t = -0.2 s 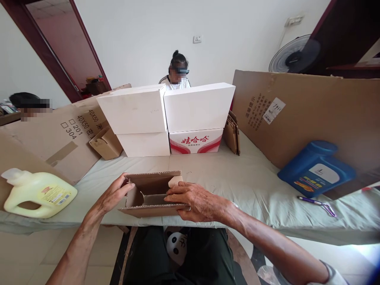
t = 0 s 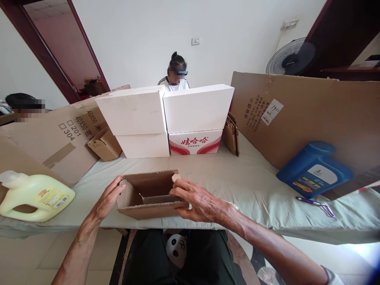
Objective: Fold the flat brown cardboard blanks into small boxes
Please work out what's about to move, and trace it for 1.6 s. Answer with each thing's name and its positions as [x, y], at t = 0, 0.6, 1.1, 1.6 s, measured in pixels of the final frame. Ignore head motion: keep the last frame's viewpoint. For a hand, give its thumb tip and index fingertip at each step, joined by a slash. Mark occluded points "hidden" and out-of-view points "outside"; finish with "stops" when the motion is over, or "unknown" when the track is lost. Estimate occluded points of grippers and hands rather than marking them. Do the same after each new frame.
small brown cardboard box: [151, 196] [155, 194] [167, 191] [160, 181]
left hand: [125, 182]/[128, 178] [123, 177]/[125, 179] [138, 178]/[132, 172] [137, 180]/[136, 178]
right hand: [179, 205]/[171, 198] [177, 200]/[188, 176] [184, 192]/[183, 190] [185, 194]/[183, 196]

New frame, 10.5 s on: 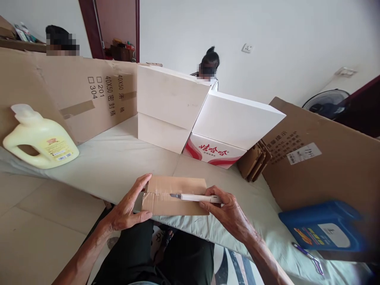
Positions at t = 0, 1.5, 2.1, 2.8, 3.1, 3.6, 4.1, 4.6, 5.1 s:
white utility knife: [196, 197] [171, 195] [173, 185] [230, 188] [229, 205] [220, 213] hidden hidden hidden
left hand: [149, 209]/[150, 175] [149, 216]/[150, 177] [149, 203]/[148, 173] [150, 198]/[147, 171] [149, 196]/[144, 172] [150, 195]/[153, 172] [143, 196]/[155, 169] [161, 192]/[157, 173] [162, 174]/[162, 176]
right hand: [200, 198]/[207, 202] [176, 196]/[181, 203] [180, 183]/[190, 187] [236, 185]/[245, 195] [237, 207]/[235, 212] [205, 208]/[208, 186] [202, 206]/[206, 208] [202, 206]/[205, 207] [202, 200]/[202, 202]

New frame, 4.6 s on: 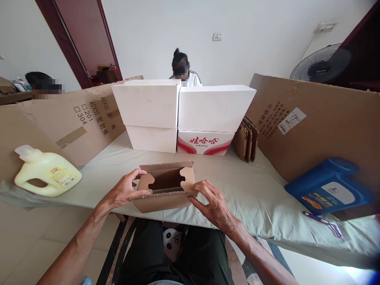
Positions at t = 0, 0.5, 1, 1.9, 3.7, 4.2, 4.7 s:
small brown cardboard box: [164, 188] [164, 188] [165, 183] [164, 186] [167, 184] [168, 187] [172, 180]
left hand: [152, 190]/[148, 175] [149, 174]/[153, 176] [140, 186]/[138, 185] [129, 188]/[138, 187] [137, 183]/[135, 176] [143, 175]/[126, 156] [143, 172]/[142, 166]
right hand: [190, 194]/[192, 194] [189, 189]/[189, 190] [188, 180]/[190, 184] [188, 188]/[188, 189] [185, 195]/[182, 171] [186, 196]/[179, 183] unknown

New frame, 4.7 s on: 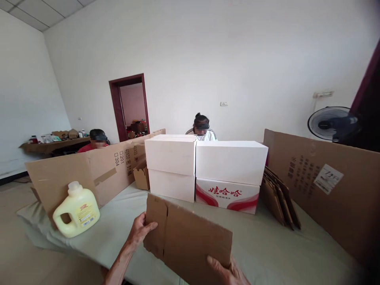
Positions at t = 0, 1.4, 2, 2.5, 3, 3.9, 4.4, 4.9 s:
small brown cardboard box: [187, 240] [207, 258] outside [272, 200] [267, 197] [264, 197] [268, 195] [272, 194]
left hand: [157, 222]/[155, 215] [170, 234]/[164, 234] [171, 255]/[168, 253] [169, 257]/[167, 257] [172, 257]/[169, 258] [173, 255]/[170, 257] stops

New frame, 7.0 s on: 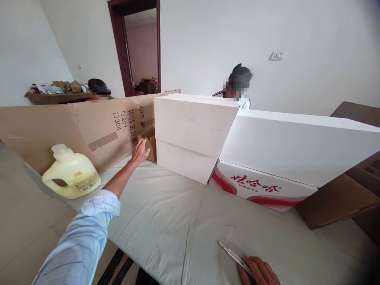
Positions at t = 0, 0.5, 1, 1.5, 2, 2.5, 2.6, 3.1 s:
small brown cardboard box: [149, 149] [149, 147] [125, 162] [171, 260] [201, 274] [207, 266] [206, 270] [198, 268]
white utility knife: [236, 259] [236, 259] [236, 259] [236, 259] [236, 259] [236, 259] [236, 259] [251, 268]
left hand: [149, 149]/[147, 140] [154, 145]/[151, 143] [122, 171]/[118, 178] [134, 233]/[130, 233] [161, 227]/[160, 218] [155, 267]/[160, 208] [155, 272]/[161, 209] [164, 268]/[164, 205]

